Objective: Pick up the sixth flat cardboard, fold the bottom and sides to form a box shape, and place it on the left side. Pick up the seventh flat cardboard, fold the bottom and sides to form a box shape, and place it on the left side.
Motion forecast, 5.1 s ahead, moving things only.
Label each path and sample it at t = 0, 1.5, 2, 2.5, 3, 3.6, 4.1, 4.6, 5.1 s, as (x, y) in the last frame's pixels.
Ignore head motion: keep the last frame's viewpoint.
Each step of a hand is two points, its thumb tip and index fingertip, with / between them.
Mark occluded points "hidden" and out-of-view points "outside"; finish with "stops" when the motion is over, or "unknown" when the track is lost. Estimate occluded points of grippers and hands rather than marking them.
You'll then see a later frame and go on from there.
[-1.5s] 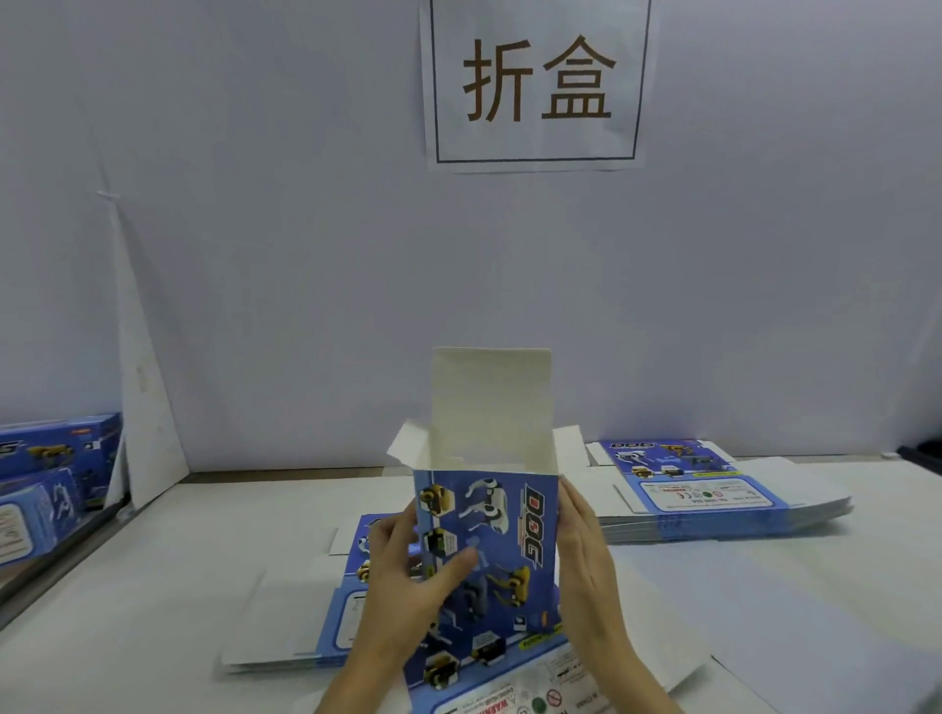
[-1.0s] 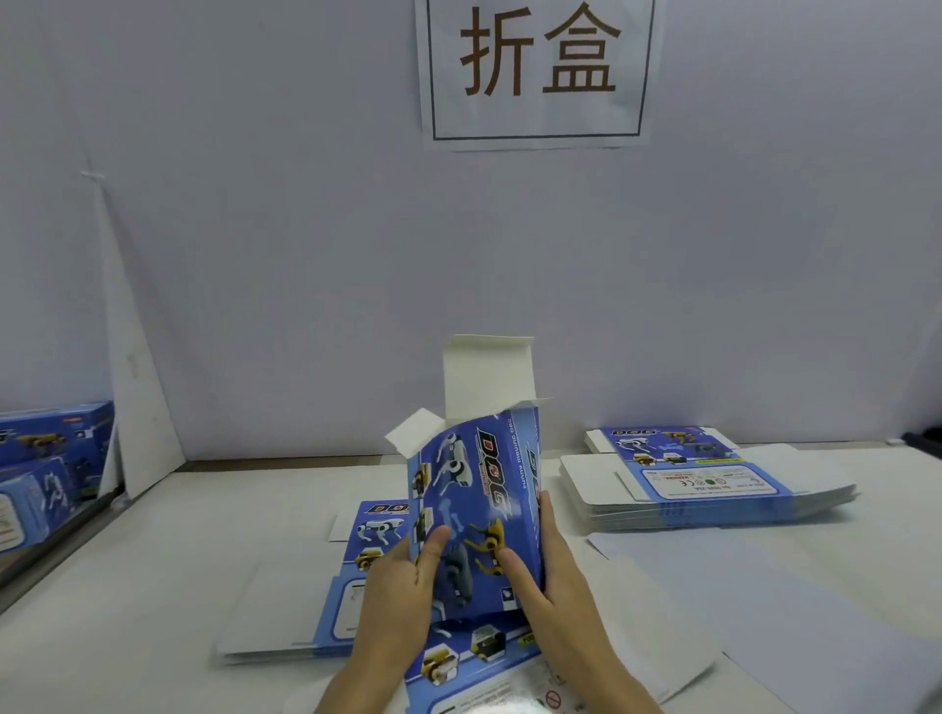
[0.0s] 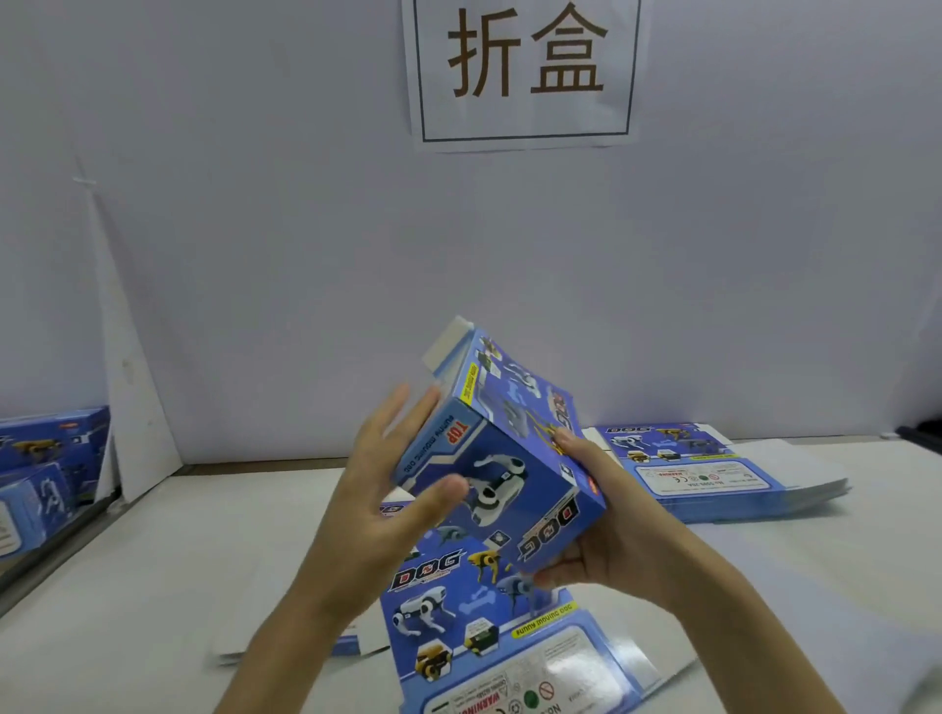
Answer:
blue robot dog toy box: (503, 449) (496, 410) (501, 408) (506, 407) (512, 405) (265, 383) outside hidden hidden
blue robot dog toy box: (493, 640) (493, 640) (493, 640) (493, 640) (493, 640) (493, 640) (479, 651) (478, 640) (444, 558)
left hand: (457, 481)/(432, 383) (431, 488)/(424, 445) unknown
right hand: (549, 448)/(501, 491) (526, 482)/(539, 436) unknown

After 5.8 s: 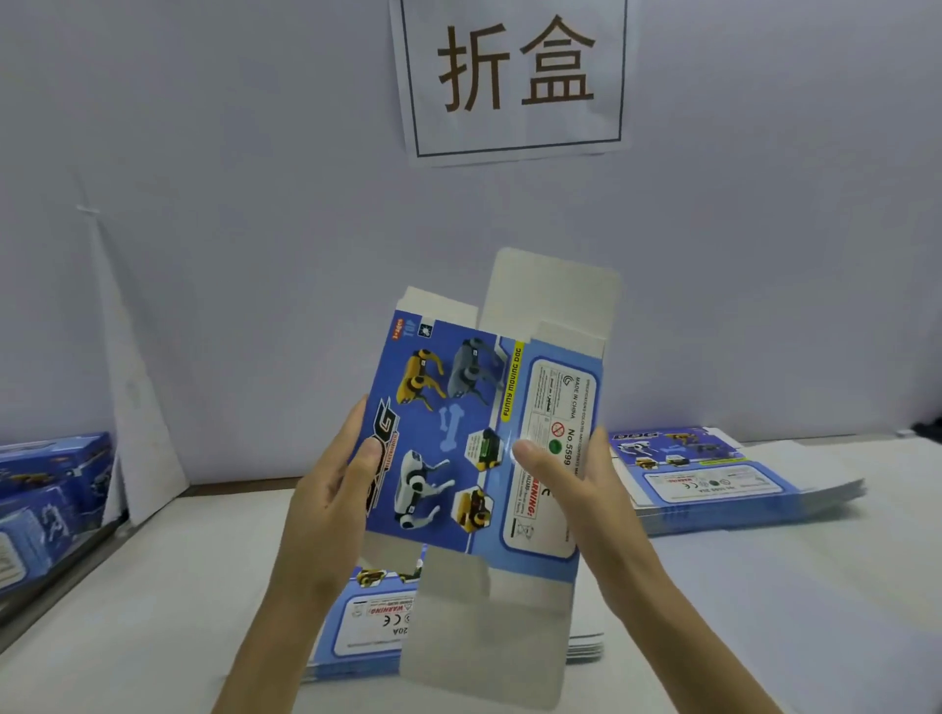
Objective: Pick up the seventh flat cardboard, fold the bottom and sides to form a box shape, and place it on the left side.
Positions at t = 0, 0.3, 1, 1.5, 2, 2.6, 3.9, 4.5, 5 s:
blue robot dog toy box: (483, 449) (499, 459) (471, 496) (471, 491) (489, 440) (525, 428) (486, 462) (516, 460) (480, 491)
left hand: (371, 446)/(375, 390) (431, 457)/(431, 404) (422, 474)/(383, 444) (412, 462)/(381, 433) (441, 467)/(378, 398) (473, 545)/(428, 419) (479, 557)/(427, 423) (465, 468)/(435, 387) (422, 474)/(454, 445)
right hand: (515, 451)/(544, 415) (505, 452)/(517, 422) (527, 456)/(524, 485) (538, 450)/(534, 450) (542, 431)/(542, 426) (630, 387)/(571, 388) (542, 448)/(523, 451) (588, 451)/(601, 492) (562, 466)/(576, 500)

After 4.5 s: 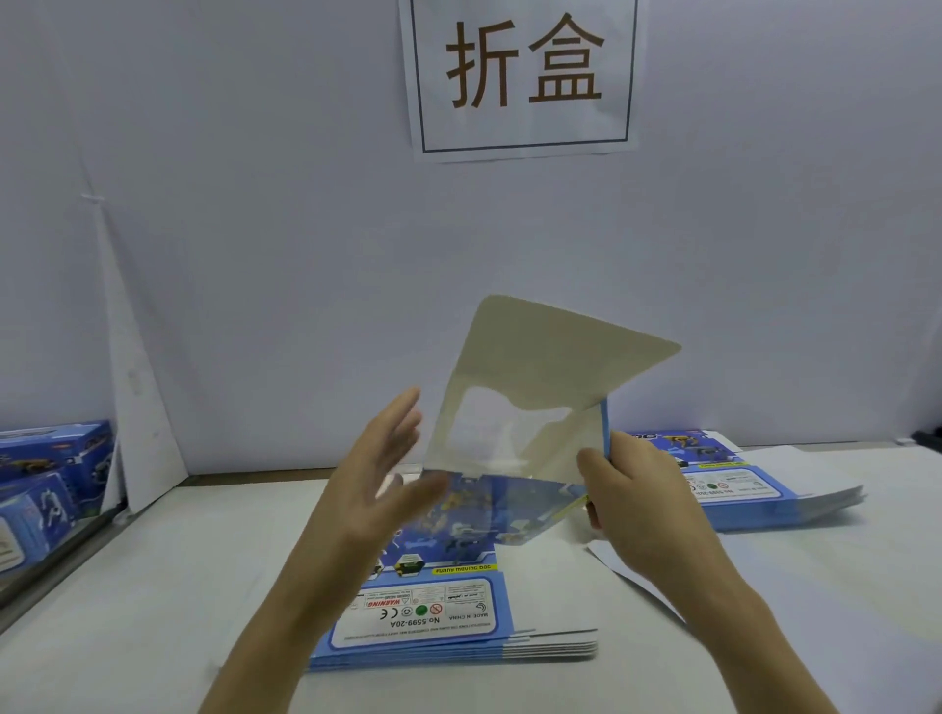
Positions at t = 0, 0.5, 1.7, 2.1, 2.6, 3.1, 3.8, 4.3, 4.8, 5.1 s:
blue robot dog toy box: (515, 456) (485, 484) (479, 411) (433, 450) (492, 480) (494, 476) (441, 463) (433, 466) stops
left hand: (464, 463)/(436, 382) (421, 468)/(454, 441) (534, 516)/(412, 377) (484, 538)/(388, 365) (526, 530)/(461, 401) (554, 565)/(458, 389) (510, 555)/(429, 373) (490, 571)/(441, 379) (510, 542)/(443, 377) (523, 531)/(440, 372)
right hand: (587, 451)/(599, 491) (561, 465)/(574, 499) (557, 447)/(562, 441) (555, 407)/(551, 427) (533, 493)/(504, 480) (540, 484)/(521, 477) (623, 394)/(611, 362) (619, 400)/(584, 395) (601, 394)/(569, 395) (531, 425)/(514, 361)

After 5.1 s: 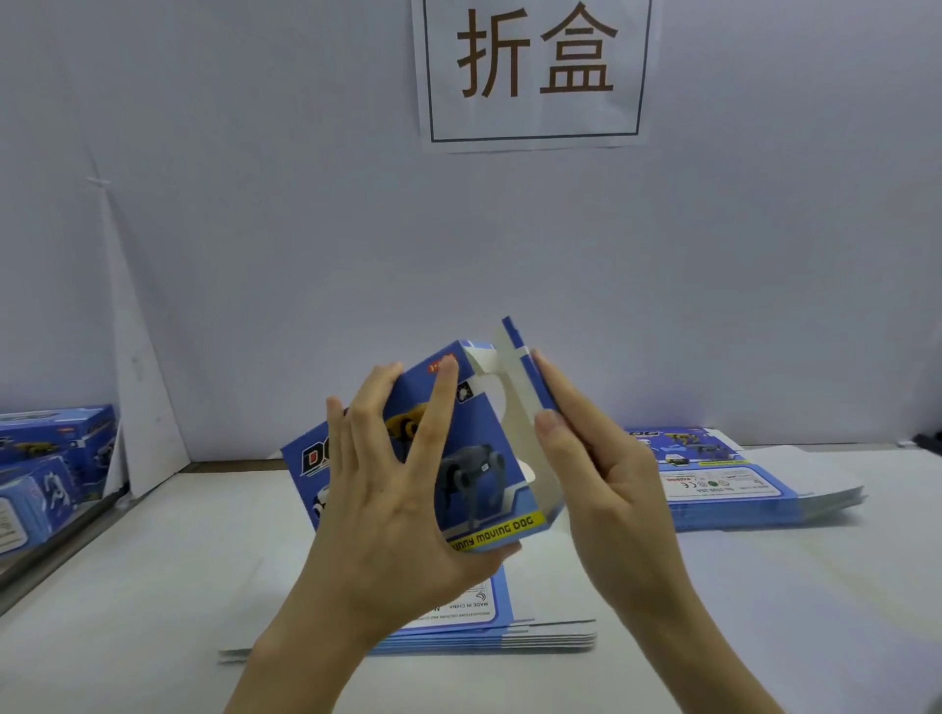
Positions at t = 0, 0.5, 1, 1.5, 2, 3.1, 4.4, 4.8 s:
blue robot dog toy box: (434, 453) (415, 468) (443, 427) (485, 535) (491, 542) (497, 422) (473, 497) (450, 502)
left hand: (528, 522)/(449, 361) (528, 514)/(480, 424) (529, 494)/(422, 348) (451, 432)/(415, 339) (441, 437)/(428, 362) (431, 446)/(395, 348) (393, 426)/(408, 422) (366, 432)/(386, 435)
right hand: (539, 416)/(523, 352) (492, 441)/(480, 378) (471, 507)/(484, 380) (592, 400)/(554, 359) (600, 407)/(564, 363) (534, 495)/(542, 381) (540, 440)/(524, 437) (527, 450)/(513, 460)

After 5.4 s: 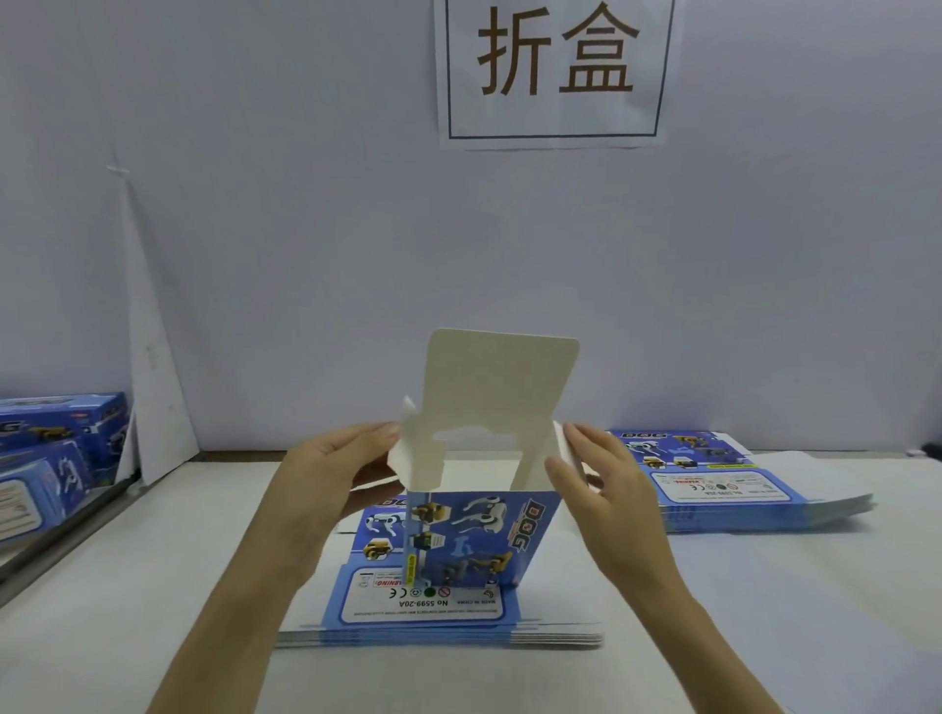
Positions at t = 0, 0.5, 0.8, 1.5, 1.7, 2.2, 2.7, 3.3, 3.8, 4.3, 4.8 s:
blue robot dog toy box: (478, 493) (456, 497) (461, 501) (512, 490) (502, 489) (495, 478) (486, 473) (488, 490) (480, 492) (477, 493) (425, 486)
left hand: (388, 431)/(405, 430) (373, 427)/(367, 440) (377, 456)/(390, 461) (486, 520)/(467, 476) (474, 509)/(474, 470) (473, 510)/(427, 432) (519, 558)/(468, 449) (526, 547)/(482, 461) (517, 532)/(476, 450) (516, 524)/(468, 431) (456, 467)/(335, 416)
right hand: (552, 453)/(558, 417) (519, 461)/(543, 408) (526, 464)/(531, 430) (592, 417)/(610, 390) (600, 414)/(622, 388) (569, 428)/(606, 381) (525, 409)/(541, 397) (572, 417)/(573, 417) (576, 353)/(558, 358) (538, 349)/(523, 340) (499, 482)/(516, 451)

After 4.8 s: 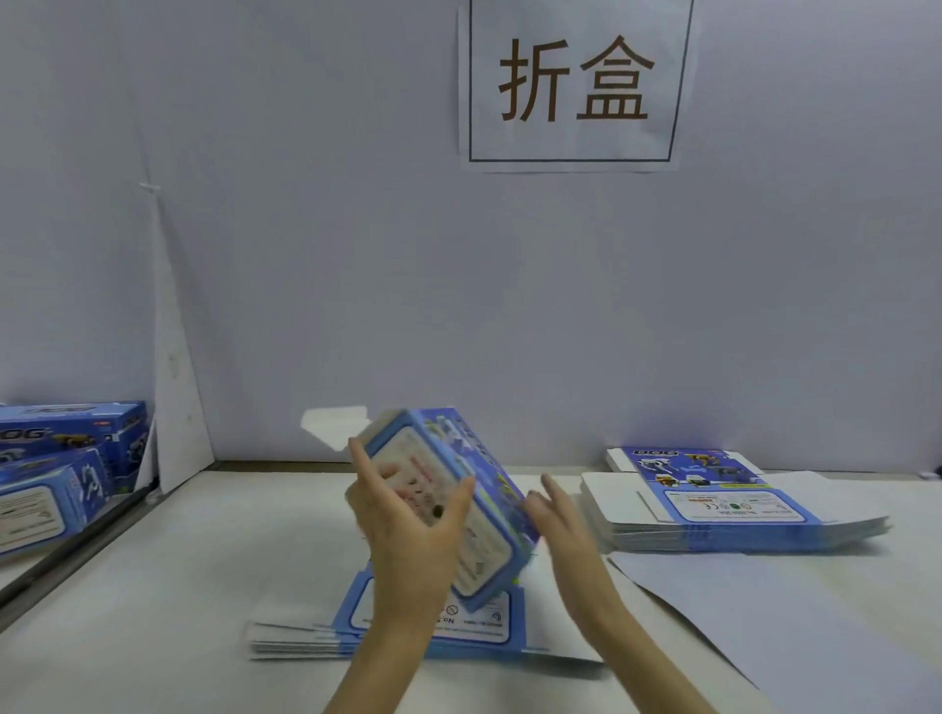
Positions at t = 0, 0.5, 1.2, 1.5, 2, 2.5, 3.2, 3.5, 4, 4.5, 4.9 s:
blue robot dog toy box: (446, 501) (487, 512) (496, 482) (513, 426) (557, 463) (528, 436) (399, 433) (91, 325) outside stops
stack of flat blue cardboard boxes: (442, 615) (442, 615) (442, 615) (442, 615) (442, 615) (442, 615) (442, 615) (442, 615) (455, 589) (463, 620) (485, 686)
left hand: (478, 482)/(360, 430) (464, 539)/(432, 476) (480, 482)/(461, 440) (467, 449)/(475, 402) (487, 448)/(501, 412) (522, 462)/(483, 396) (351, 499)/(359, 439) (116, 343)/(140, 347) (448, 648)/(451, 568) (451, 707)/(440, 644) outside
right hand: (517, 497)/(533, 467) (510, 486)/(526, 465) (521, 505)/(542, 432) (570, 468)/(573, 390) (617, 424)/(552, 469) (587, 432)/(520, 454) (456, 553)/(483, 458) (436, 618)/(444, 530) (449, 634)/(449, 571) (500, 706)/(508, 673) outside

